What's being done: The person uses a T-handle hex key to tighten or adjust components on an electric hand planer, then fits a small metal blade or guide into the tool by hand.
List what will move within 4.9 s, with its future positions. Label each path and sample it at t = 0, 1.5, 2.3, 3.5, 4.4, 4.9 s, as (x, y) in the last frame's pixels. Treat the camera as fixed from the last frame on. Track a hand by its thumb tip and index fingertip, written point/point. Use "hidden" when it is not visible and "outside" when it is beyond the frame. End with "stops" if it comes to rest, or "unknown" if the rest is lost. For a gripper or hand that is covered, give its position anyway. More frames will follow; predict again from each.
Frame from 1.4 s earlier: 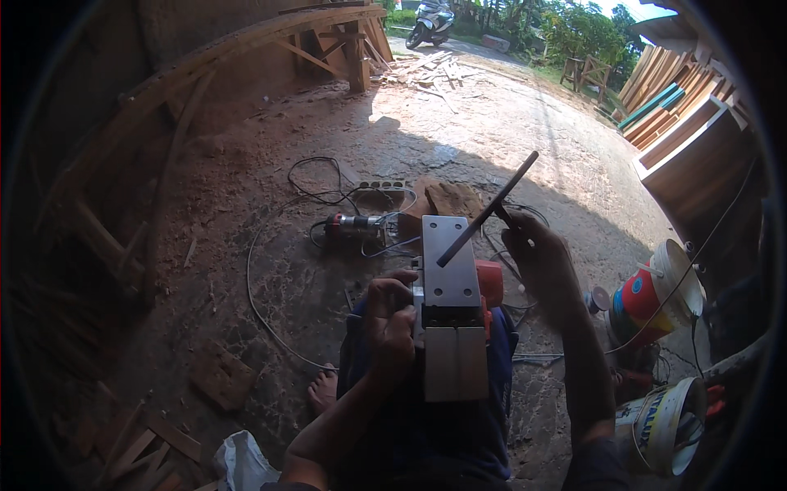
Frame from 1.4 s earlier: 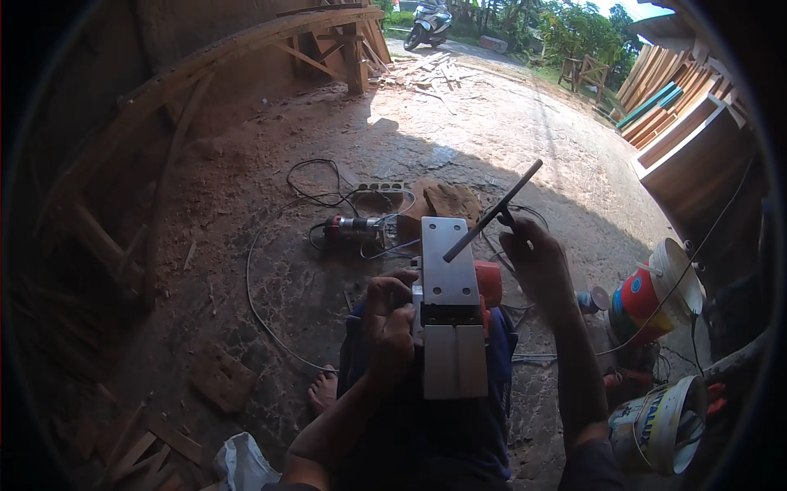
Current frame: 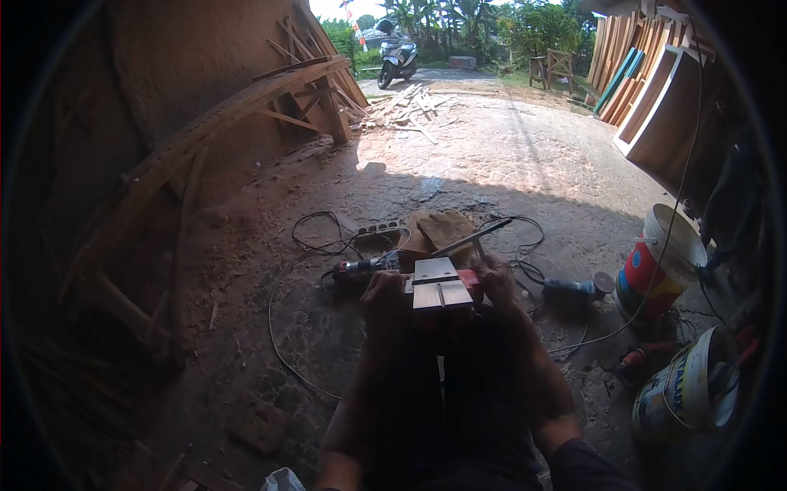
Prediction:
metal T-handle hex wrench: (477, 247) (479, 246) (474, 246) (515, 320) hidden hidden
left hand: (407, 281)/(402, 287) (402, 278)/(404, 283) (394, 280)/(400, 278) (404, 278)/(411, 277) (408, 277)/(412, 273) (410, 274)/(411, 270)
right hand: (474, 256)/(473, 266) (475, 256)/(476, 268) (470, 257)/(472, 270) (508, 324)/(508, 324) (465, 274)/(461, 277) (466, 272)/(462, 276)

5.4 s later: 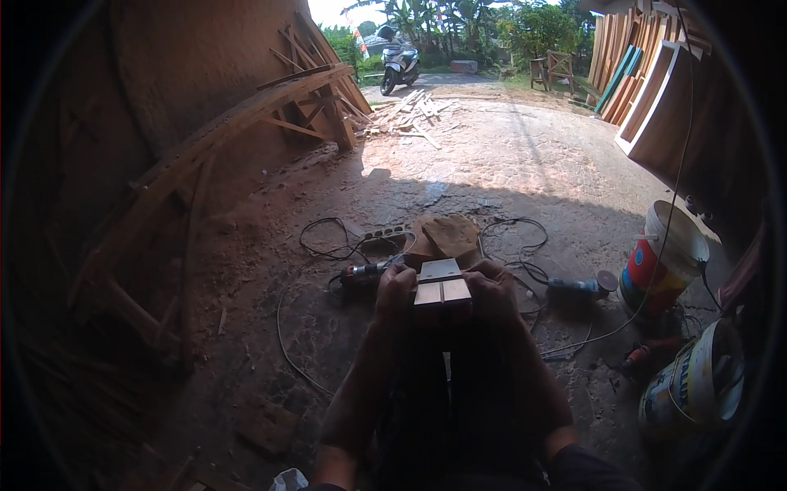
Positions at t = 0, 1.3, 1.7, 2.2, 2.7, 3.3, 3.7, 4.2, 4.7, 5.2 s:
left hand: (412, 274)/(413, 270) (412, 274)/(412, 272) (412, 274)/(411, 271) (411, 276)/(411, 273) (406, 280)/(407, 278) (410, 277)/(410, 274) (411, 277)/(411, 274) (407, 283)/(408, 276) (402, 283)/(405, 280) (399, 286)/(398, 284)

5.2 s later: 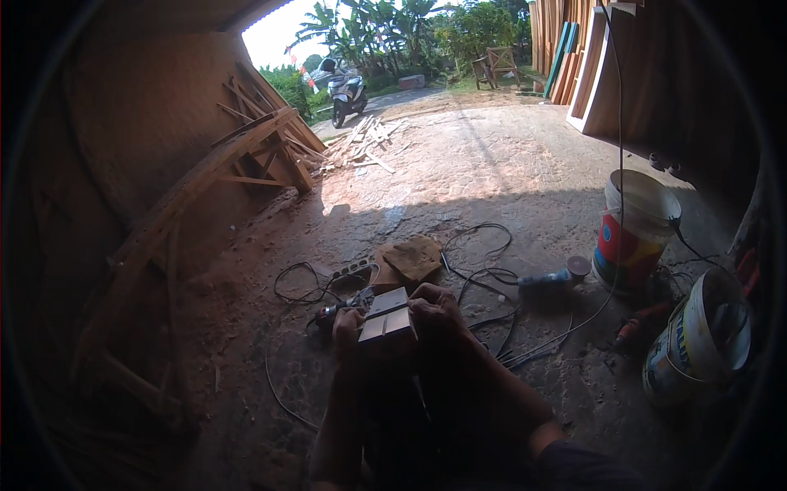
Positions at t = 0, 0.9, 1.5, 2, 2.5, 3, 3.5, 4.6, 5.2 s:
red electric hand planer with silver sole: (387, 320) (397, 317) (394, 318) (397, 317) (394, 318) (397, 317) (393, 318) (394, 342) (406, 344)
left hand: (364, 319)/(363, 317) (367, 312)/(368, 310) (367, 308)/(367, 308) (367, 306)/(367, 305) (367, 308)/(366, 306) (368, 306)/(369, 305) (365, 316)/(368, 311) (362, 355)/(356, 346) (375, 364)/(363, 348)
right hand: (412, 301)/(411, 307) (416, 298)/(417, 304) (415, 298)/(417, 305) (415, 297)/(417, 304) (415, 296)/(417, 303) (417, 295)/(419, 303) (414, 298)/(415, 305) (484, 374)/(486, 364) (501, 109)/(475, 86)

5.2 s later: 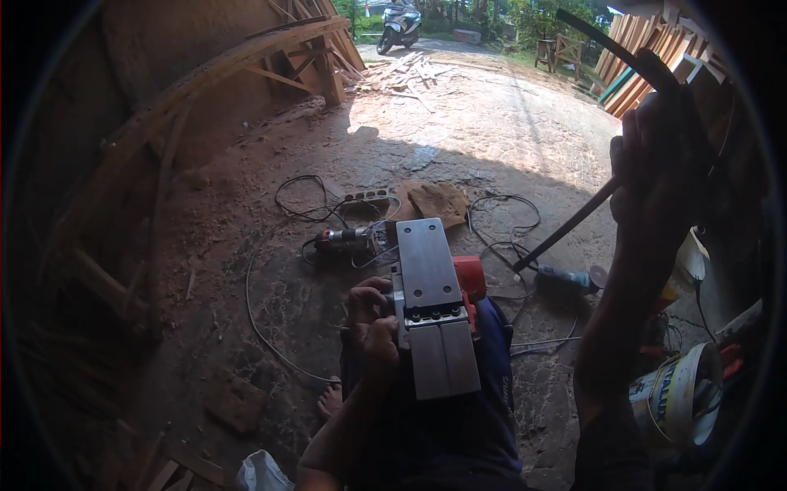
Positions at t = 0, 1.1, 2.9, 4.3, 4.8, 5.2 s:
metal T-handle hex wrench: (611, 188) (459, 185) (443, 188) (494, 194) (486, 197) (462, 196)
right hand: (667, 113)/(639, 72) (476, 45)/(437, 59) (453, 40)/(417, 50) (488, 60)/(481, 51) (476, 71)/(477, 50) (430, 67)/(417, 38)

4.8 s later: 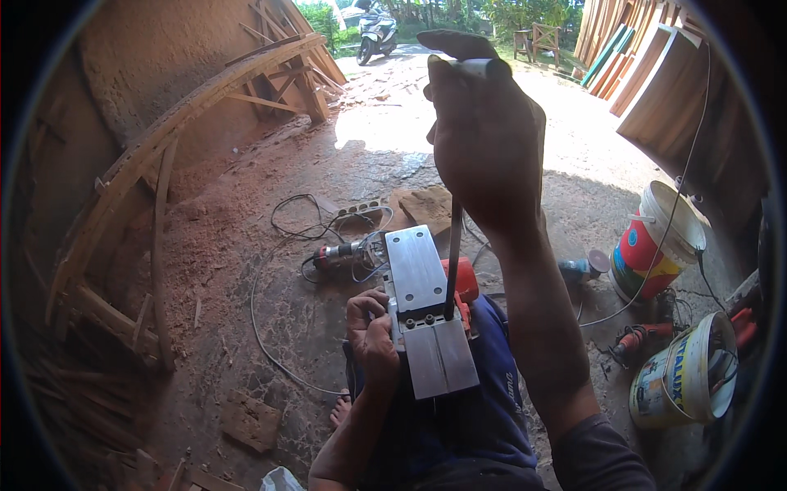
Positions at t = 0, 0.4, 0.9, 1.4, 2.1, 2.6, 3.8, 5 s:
red electric hand planer with silver sole: (429, 312) (428, 311) (426, 293) (425, 283) (419, 279) (418, 278) (412, 277) (378, 290)
metal T-handle hex wrench: (457, 199) (433, 201) hidden hidden hidden hidden hidden (458, 242)
left hand: (385, 323)/(383, 312) (386, 321)/(384, 309) (371, 286)/(380, 287) (373, 266)/(383, 272) (368, 265)/(379, 272) (367, 263)/(378, 269) (366, 262)/(378, 268) (360, 268)/(350, 248)
right hand: (430, 75)/(430, 54) (386, 79)/(367, 53) (455, 241)/(456, 244) (455, 246)/(457, 252) (454, 248)/(456, 251) (454, 243)/(453, 250) (454, 241)/(452, 247) (451, 237)/(450, 224)

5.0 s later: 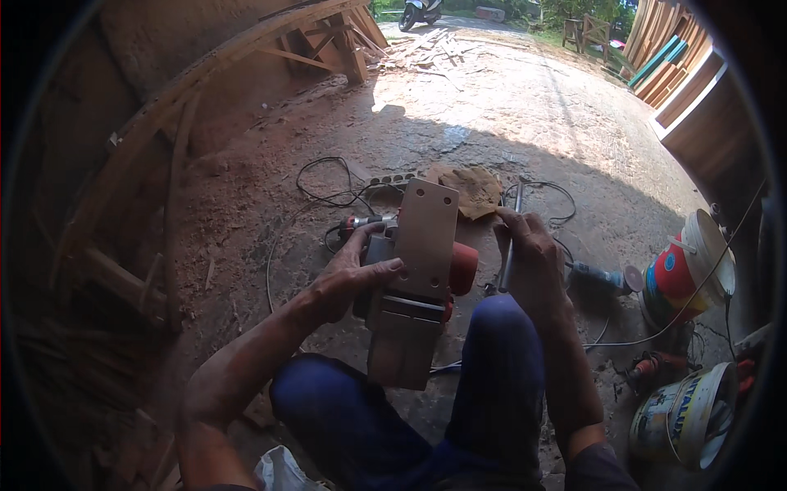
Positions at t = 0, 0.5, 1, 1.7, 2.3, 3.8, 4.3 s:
red electric hand planer with silver sole: (414, 285) (324, 311) (332, 321) (329, 318) stops
metal T-handle hex wrench: (510, 243) (444, 229) (380, 313) (368, 315) (362, 318) (364, 317) (369, 317)
left hand: (398, 261)/(385, 231) (316, 306)/(294, 283) (328, 318)/(304, 295) (315, 329)/(298, 313) stops
right hand: (504, 237)/(505, 222) (463, 222)/(450, 214) (423, 322)/(399, 306) (419, 319)/(379, 310) (406, 321)/(374, 313) (401, 317)/(380, 311) (416, 317)/(387, 312)

